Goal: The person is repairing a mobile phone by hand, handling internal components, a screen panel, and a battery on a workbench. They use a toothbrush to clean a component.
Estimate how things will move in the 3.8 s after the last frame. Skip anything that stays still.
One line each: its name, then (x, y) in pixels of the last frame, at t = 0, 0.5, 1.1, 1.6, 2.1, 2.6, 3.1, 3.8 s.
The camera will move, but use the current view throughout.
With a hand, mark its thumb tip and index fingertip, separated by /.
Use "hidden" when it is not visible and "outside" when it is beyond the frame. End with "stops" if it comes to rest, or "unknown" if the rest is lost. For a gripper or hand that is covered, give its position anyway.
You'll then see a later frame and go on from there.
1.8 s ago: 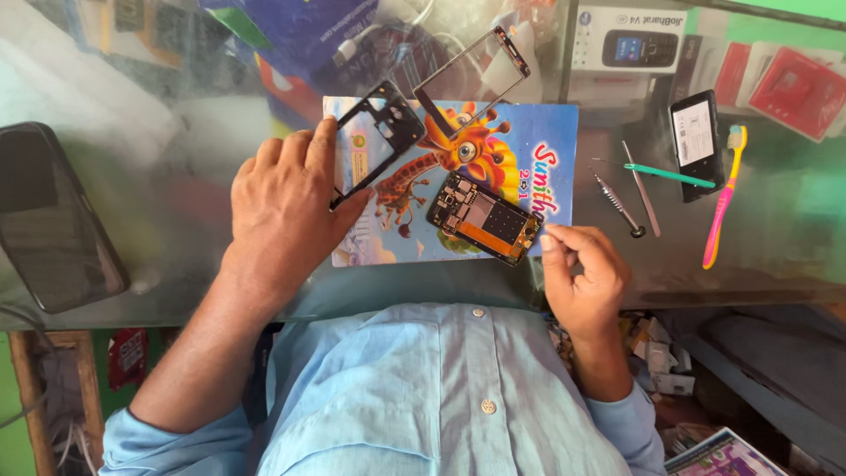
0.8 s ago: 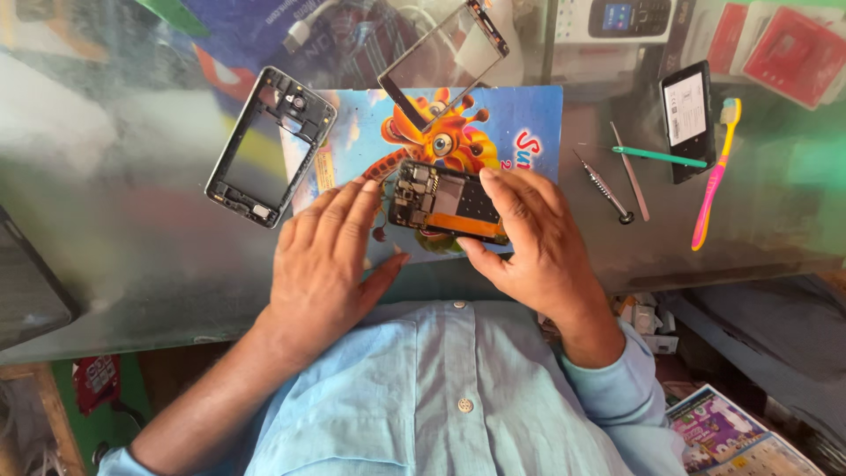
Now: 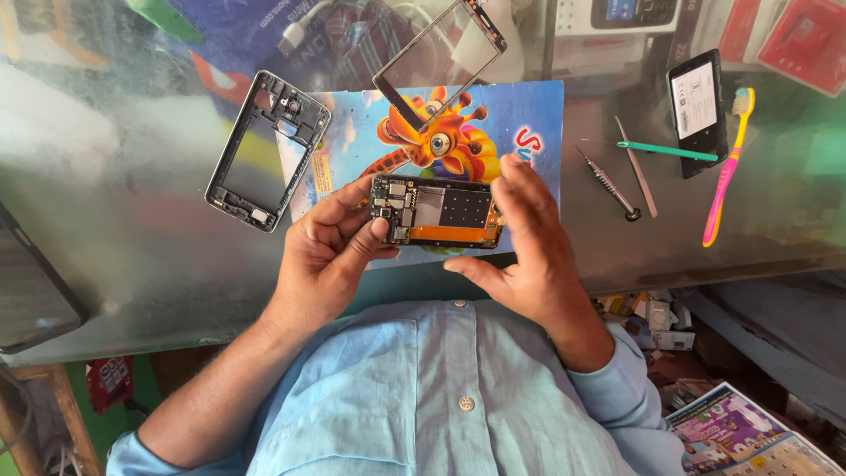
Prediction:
opened phone body with circuit board and display: (436, 213) (445, 215) (437, 226) (441, 217) (435, 215) (435, 218) (447, 231) (411, 241)
left hand: (379, 227)/(379, 179) (379, 225)/(383, 177) (392, 239)/(397, 193) (319, 229)/(296, 181) outside (366, 253)/(356, 194) (384, 238)/(403, 209) (315, 199)/(383, 158)
right hand: (451, 260)/(498, 180) (487, 235)/(507, 179) (444, 264)/(463, 194) (449, 253)/(478, 188) (443, 249)/(470, 183) (446, 255)/(482, 190) (500, 245)/(512, 183) (460, 280)/(454, 278)

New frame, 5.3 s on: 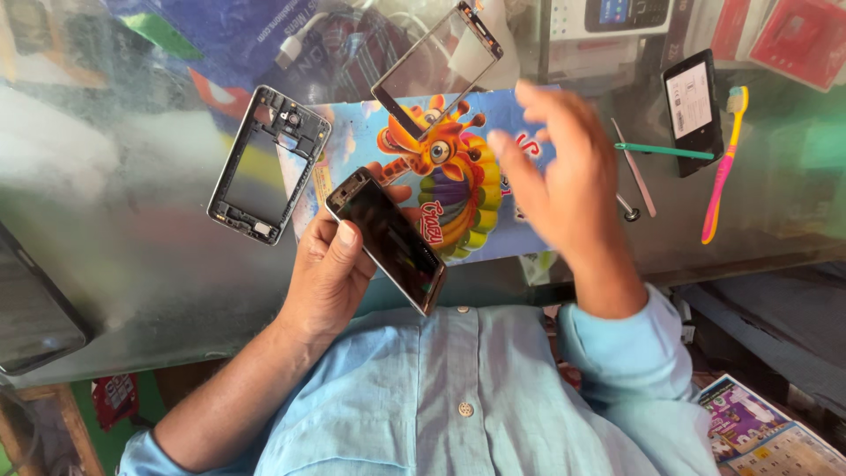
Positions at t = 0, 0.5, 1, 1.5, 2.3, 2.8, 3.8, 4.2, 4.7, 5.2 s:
opened phone body with circuit board and display: (387, 241) (366, 264) (350, 264) (408, 259) (423, 247) (415, 254) (381, 250) (347, 262) (354, 271) (377, 258)
clear touchscreen glass panel: (436, 71) (434, 77) (483, 104) (528, 219) (507, 225) (485, 233) (443, 269) (450, 276) (444, 286) (434, 274)
left hand: (347, 228)/(380, 170) (299, 256)/(389, 180) (275, 232)/(385, 200) (441, 313)/(405, 202) (453, 298)/(411, 189) (446, 314)/(411, 197) (390, 315)/(381, 198) (284, 260)/(371, 199) (313, 294)/(372, 203) (368, 322)/(384, 214)
right hand: (496, 138)/(525, 86) (429, 105)/outside (504, 97)/(532, 28) (559, 215)/(580, 163) (522, 225)/(535, 186) (484, 232)/(500, 194) (425, 338)/(439, 208) (440, 317)/(440, 193) (438, 331)/(432, 209) (415, 345)/(438, 213)

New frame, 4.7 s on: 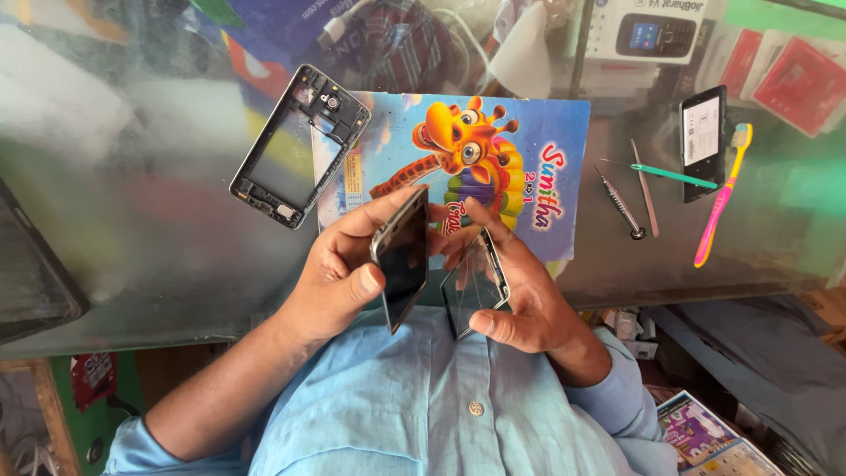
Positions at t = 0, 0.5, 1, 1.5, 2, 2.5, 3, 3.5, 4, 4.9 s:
opened phone body with circuit board and display: (403, 258) (425, 247) (435, 264) (434, 267) (433, 267) (431, 266) (429, 270) (424, 271) (412, 271) (425, 265)
clear touchscreen glass panel: (475, 282) (472, 268) (460, 270) (457, 271) (452, 271) (457, 271) (460, 274) (455, 277) (452, 274) (447, 264)
left hand: (370, 277)/(419, 192) (417, 311)/(431, 203) (432, 333)/(441, 217) (432, 336)/(441, 218) (429, 337)/(441, 220) (424, 335)/(443, 220) (433, 336)/(440, 223) (426, 335)/(435, 222) (396, 304)/(433, 213) (427, 323)/(432, 217)
right hand: (477, 324)/(471, 204) (456, 337)/(490, 208) (436, 344)/(470, 214) (434, 336)/(469, 214) (431, 339)/(463, 213) (438, 343)/(465, 218) (441, 346)/(463, 220) (440, 345)/(458, 235) (432, 329)/(449, 222) (435, 326)/(452, 226)

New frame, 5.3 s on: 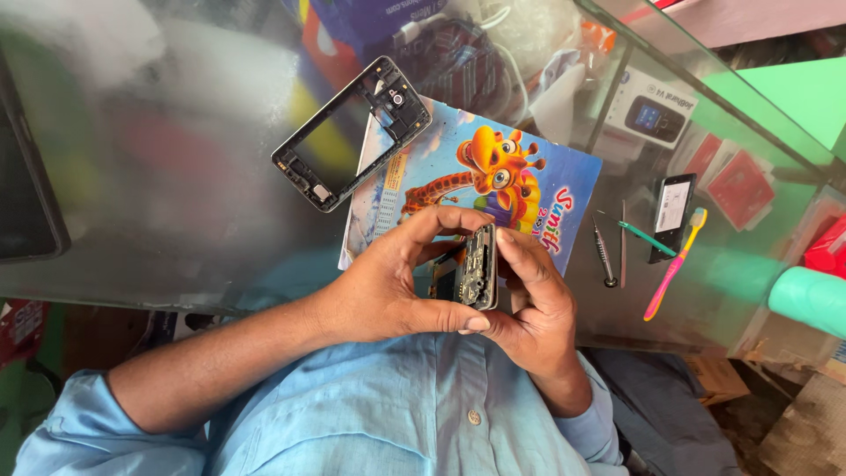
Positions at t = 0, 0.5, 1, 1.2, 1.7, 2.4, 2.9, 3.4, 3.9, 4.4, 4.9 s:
opened phone body with circuit board and display: (468, 268) (468, 272) (469, 269) (470, 270) (476, 275) (485, 282) (495, 275) (489, 275) (490, 275) (493, 271) (485, 271)
clear touchscreen glass panel: (493, 268) (492, 271) (491, 268) (495, 269) (509, 271) (519, 277) (519, 273) (515, 273) (517, 270) (520, 264) (522, 263)
left hand: (472, 326)/(483, 225) (478, 331)/(483, 230) (477, 326)/(485, 229) (475, 328)/(486, 229) (479, 328)/(484, 233) (490, 341)/(486, 238) (493, 333)/(493, 226) (491, 336)/(503, 217) (495, 333)/(504, 220) (493, 314)/(503, 214) (491, 310)/(499, 208)
right hand: (471, 321)/(503, 236) (461, 327)/(501, 240) (467, 322)/(495, 230) (474, 324)/(500, 232) (478, 323)/(513, 233) (492, 330)/(533, 241) (482, 322)/(531, 240) (483, 327)/(526, 242) (487, 322)/(526, 236) (484, 312)/(525, 229) (488, 310)/(527, 226)

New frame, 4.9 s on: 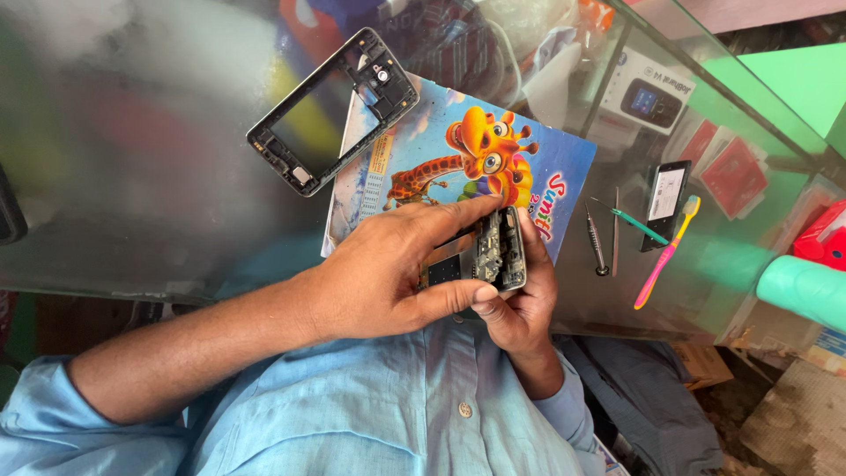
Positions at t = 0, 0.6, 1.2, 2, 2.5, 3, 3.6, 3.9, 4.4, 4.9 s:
left hand: (484, 301)/(495, 192) (483, 298)/(490, 193) (481, 307)/(491, 196) (483, 248)/(480, 215) (477, 245)/(483, 234) (477, 243)/(483, 233) (480, 247)/(483, 232) (474, 248)/(477, 239) stops
right hand: (480, 300)/(523, 213) (467, 300)/(510, 211) (468, 298)/(510, 219) (509, 249)/(495, 218) (500, 238)/(489, 221) (495, 231)/(490, 221) (510, 229)/(492, 221) (495, 228)/(492, 217) (494, 231)/(488, 220) (489, 233)/(490, 228)

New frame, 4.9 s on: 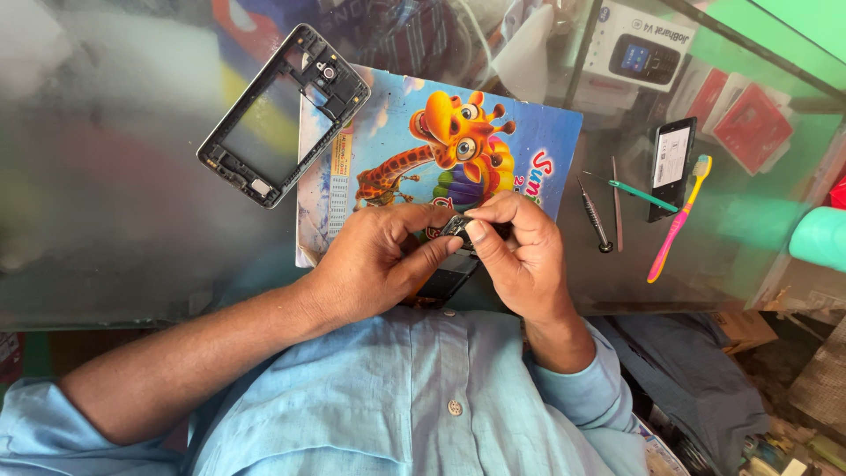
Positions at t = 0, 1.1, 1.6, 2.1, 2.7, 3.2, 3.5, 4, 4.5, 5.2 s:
opened phone body with circuit board and display: (453, 262) (447, 268) (455, 226) (485, 205) (476, 258) (485, 284) (480, 265) (496, 261) (475, 275) (472, 297)
left hand: (455, 247)/(461, 231) (450, 242)/(449, 239) (469, 182)/(471, 176) (483, 170)/(478, 164) (459, 241)/(461, 204) outside/(611, 472) outside (446, 350)/(432, 286) (439, 330)/(436, 273) (443, 334)/(451, 279)
right hand: (475, 226)/(476, 220) (468, 233)/(467, 223) (484, 171)/(478, 165) (516, 164)/(503, 140) (508, 246)/(490, 223) (520, 280)/(501, 260) (516, 261)/(500, 240) (545, 268)/(527, 210) (555, 292)/(491, 220) (491, 335)/(499, 326)

